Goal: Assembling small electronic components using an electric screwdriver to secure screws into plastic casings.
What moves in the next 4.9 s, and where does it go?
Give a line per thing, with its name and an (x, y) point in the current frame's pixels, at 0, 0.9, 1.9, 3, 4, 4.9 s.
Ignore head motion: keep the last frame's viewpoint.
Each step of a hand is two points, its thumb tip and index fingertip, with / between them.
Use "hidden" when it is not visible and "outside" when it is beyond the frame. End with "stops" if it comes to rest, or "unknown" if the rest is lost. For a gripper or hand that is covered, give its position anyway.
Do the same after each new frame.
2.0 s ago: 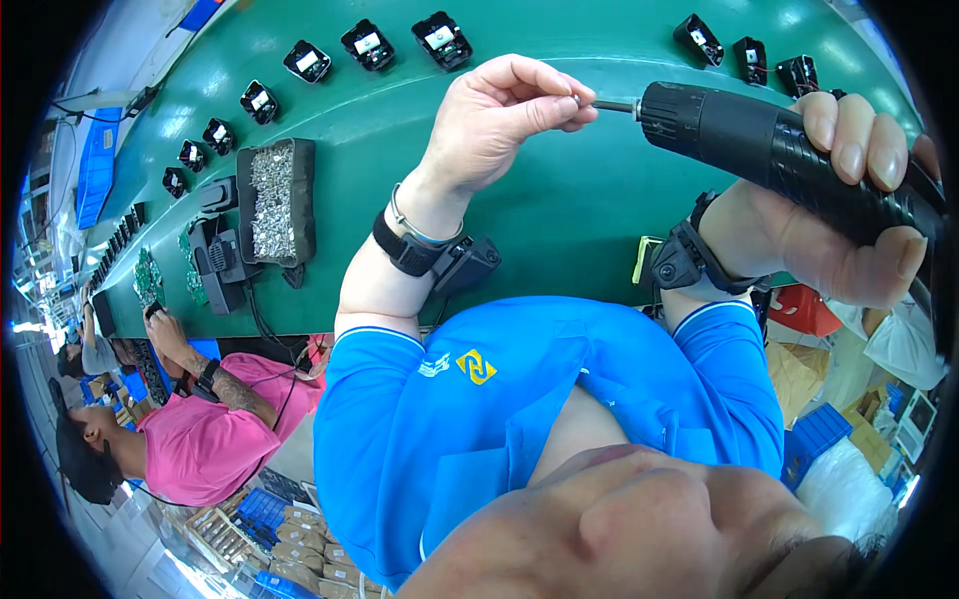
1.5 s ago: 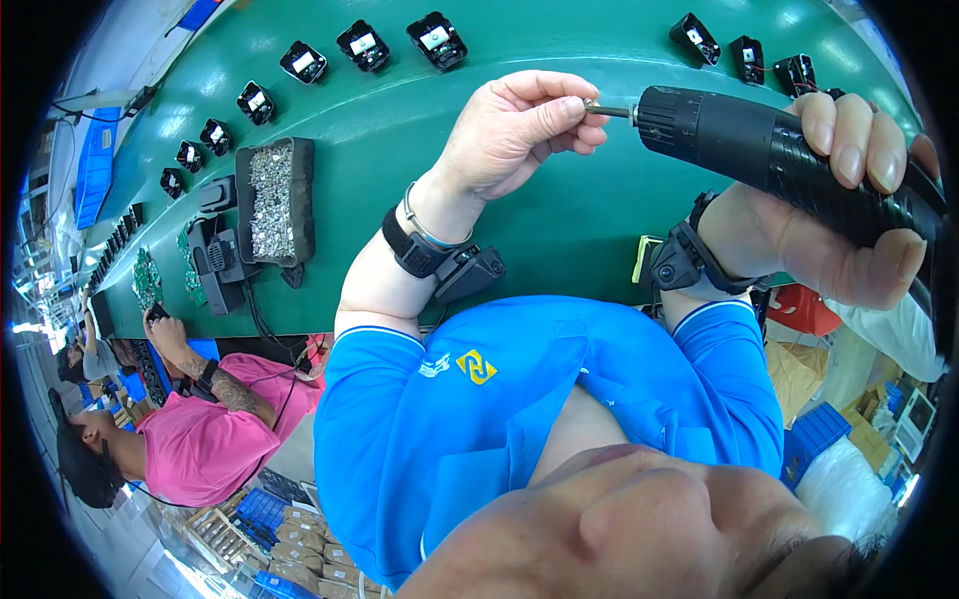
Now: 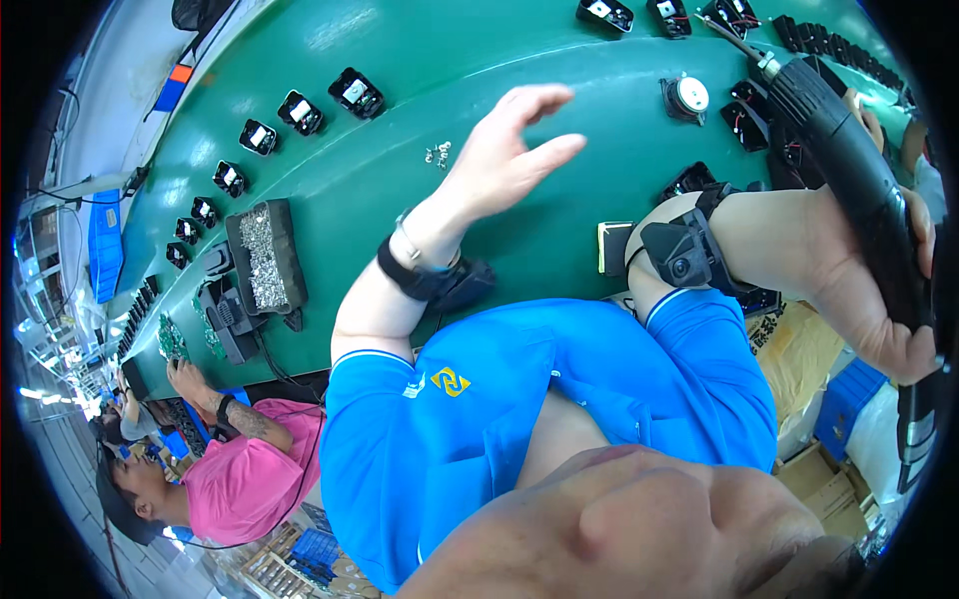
black electric screwdriver: (851, 177) (809, 116) (700, 101) (624, 123) hidden hidden
black plastic casing: (605, 13) (586, 30) (494, 93) (475, 113) (386, 84) (333, 101)
small silver screw: (701, 16) (621, 17) (476, 85) hidden hidden hidden
left hand: (571, 136)/(563, 90) (602, 56)/outside (534, 135)/(461, 36) (530, 146)/(461, 43) (411, 104)/(382, 60) (468, 102)/(471, 94)

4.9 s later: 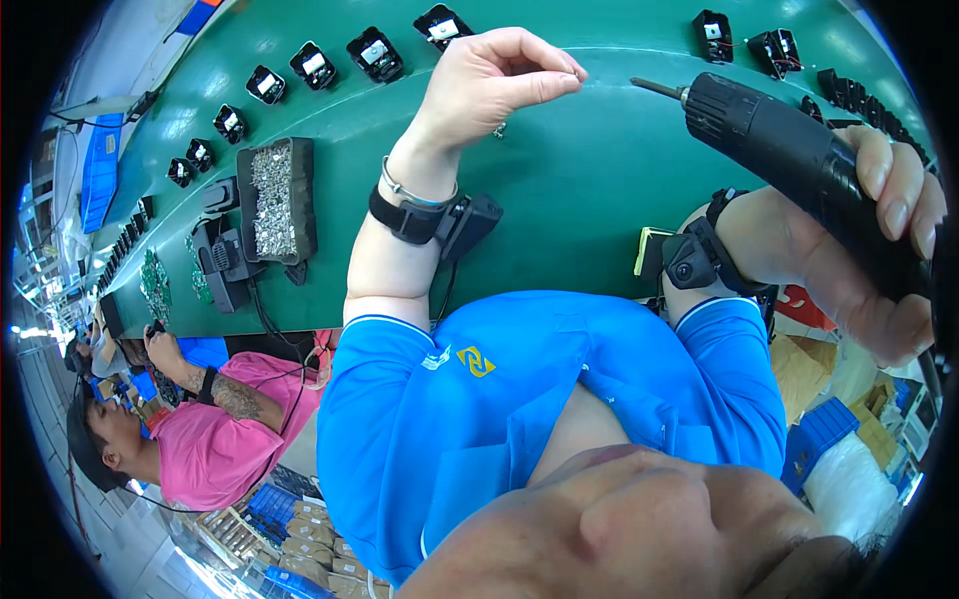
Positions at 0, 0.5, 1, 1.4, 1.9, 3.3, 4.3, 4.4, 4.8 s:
black electric screwdriver: hidden hidden (813, 199) (816, 274) (837, 234) (838, 185) (818, 154) (817, 154) (811, 149)
black plastic casing: (713, 36) (713, 36) (713, 36) (713, 36) (713, 36) (634, 93) (639, 101) (638, 102) (630, 100)
small silver screw: (581, 78) (609, 89) (625, 111) (650, 156) (674, 107) (684, 87) hidden hidden hidden
left hand: (563, 79)/(568, 72) (586, 91)/(611, 76) (606, 102)/(632, 107) (631, 144)/(663, 160) (622, 113)/(650, 105) (630, 133)/(621, 19) (635, 143)/(642, 26) (636, 144)/(642, 25) (629, 139)/(634, 12)

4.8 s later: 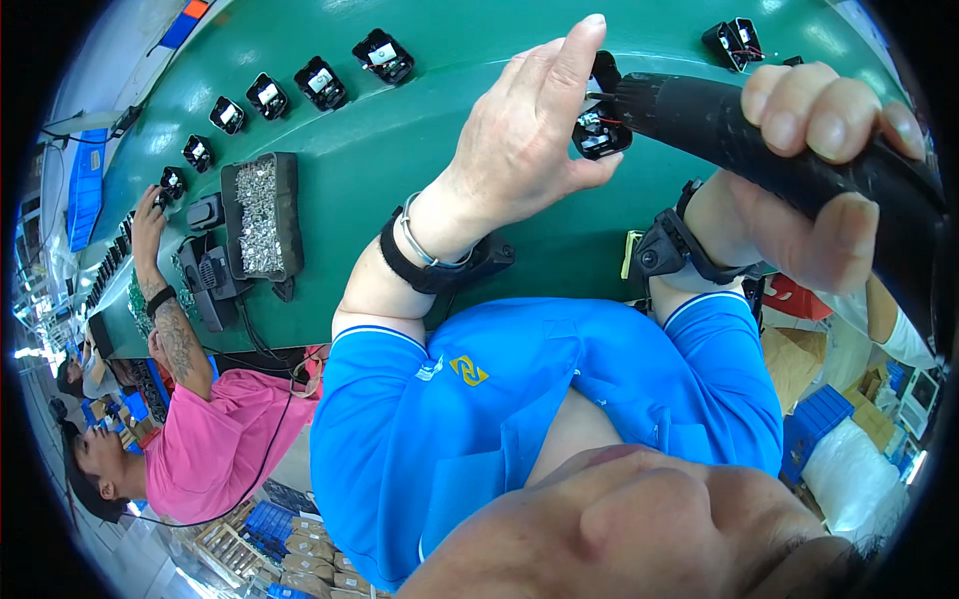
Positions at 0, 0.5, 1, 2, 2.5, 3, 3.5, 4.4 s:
black electric screwdriver: (779, 150) (770, 150) (809, 151) (803, 145) (797, 140) (795, 142) (791, 142) (777, 170)
black plastic casing: (601, 109) (594, 122) (437, 30) (422, 45) stops
left hand: (603, 145)/(604, 21) (595, 154)/(619, 44) (462, 51)/(426, 1) (481, 140)/(477, 111) (507, 112)/(510, 103) (512, 112)/(518, 99) (537, 115)/(537, 109) (578, 101)/(605, 92)
right hand: (858, 267)/(906, 142) (842, 269)/(891, 118) unknown

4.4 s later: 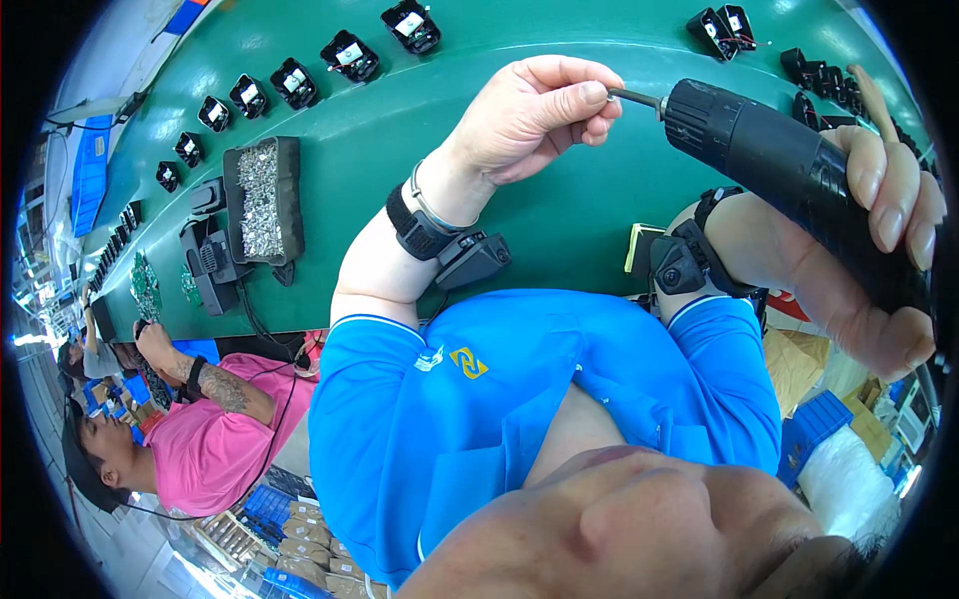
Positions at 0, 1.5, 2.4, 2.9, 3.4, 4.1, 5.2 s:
black electric screwdriver: (791, 168) (782, 164) (888, 238) (888, 229) (846, 191) (815, 140) (817, 129)
black plastic casing: (712, 34) (712, 34) (722, 49) (730, 52) (641, 71) (649, 74) (657, 88)
small silver screw: (610, 93) (605, 104) hidden hidden (705, 75) (633, 63) hidden
left hand: (587, 88)/(615, 80) (591, 84)/(629, 87) (715, 71)/(702, 22) (717, 40)/outside (620, 116)/(591, 1) (627, 128)/outside (620, 133)/(647, 15)

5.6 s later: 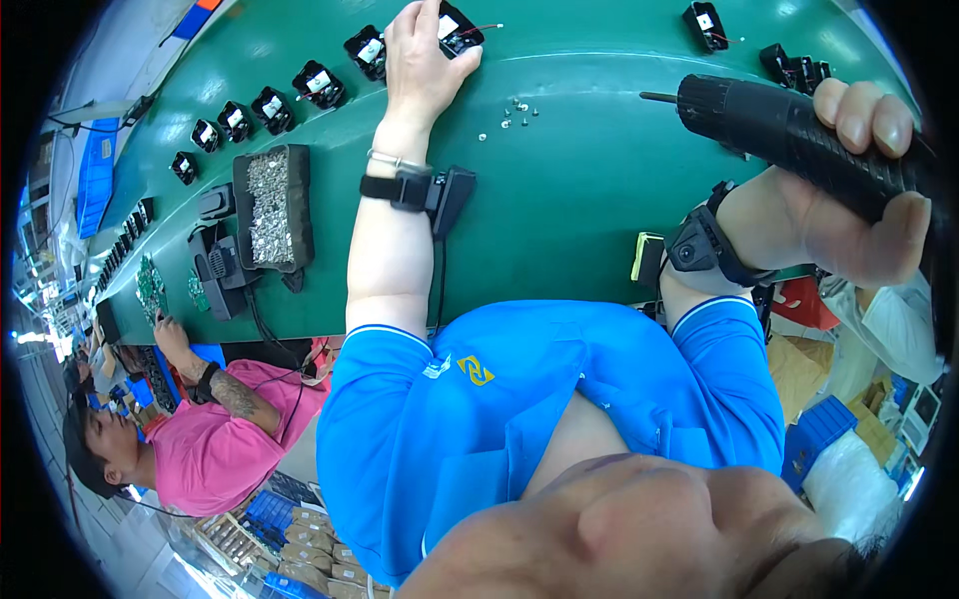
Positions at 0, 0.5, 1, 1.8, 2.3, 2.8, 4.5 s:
black electric screwdriver: (809, 138) (788, 131) hidden hidden (777, 143) hidden (797, 138)
black plastic casing: (706, 27) (706, 27) (706, 27) (706, 27) (706, 27) (706, 27) (644, 85)
small silver screw: hidden hidden hidden (601, 104) (608, 106) hidden (629, 79)
left hand: (476, 47)/outside (521, 99)/(518, 75) (531, 112)/(533, 99) (584, 94)/(606, 93) (593, 97)/(613, 99) (597, 89)/(604, 66) (636, 137)/(629, 19)

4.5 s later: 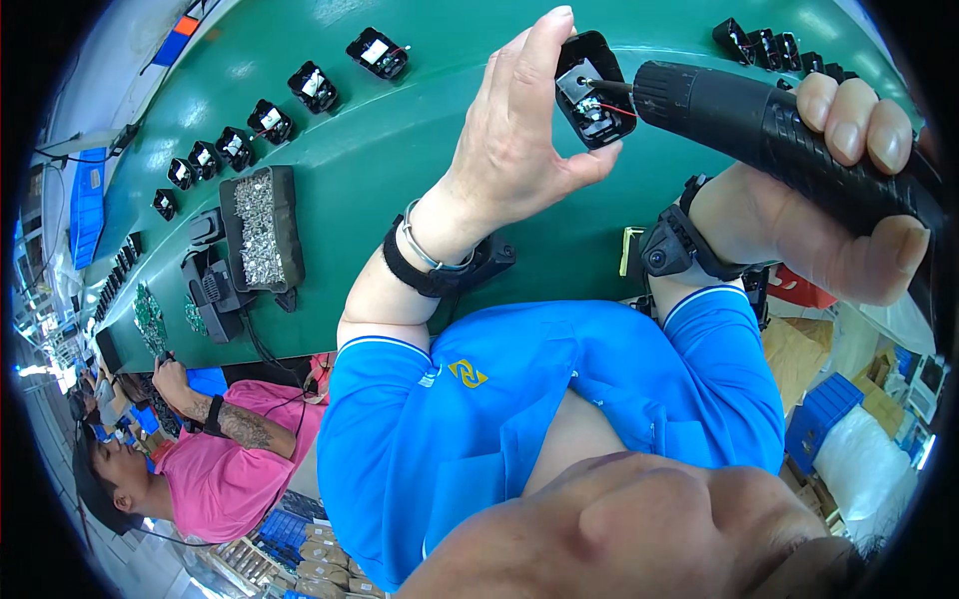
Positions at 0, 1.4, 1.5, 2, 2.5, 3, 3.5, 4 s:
black electric screwdriver: (787, 138) (763, 138) (784, 149) hidden hidden hidden hidden hidden
black plastic casing: (593, 91) (594, 112) (608, 107) (439, 46) (426, 47) stops
left hand: (605, 139)/(576, 10) (591, 143)/(609, 53) (594, 138)/(623, 58) (448, 65)/(418, 25) (502, 117)/(497, 104) (559, 86)/(564, 67) (576, 93)/(584, 79) (570, 74)/(603, 54)

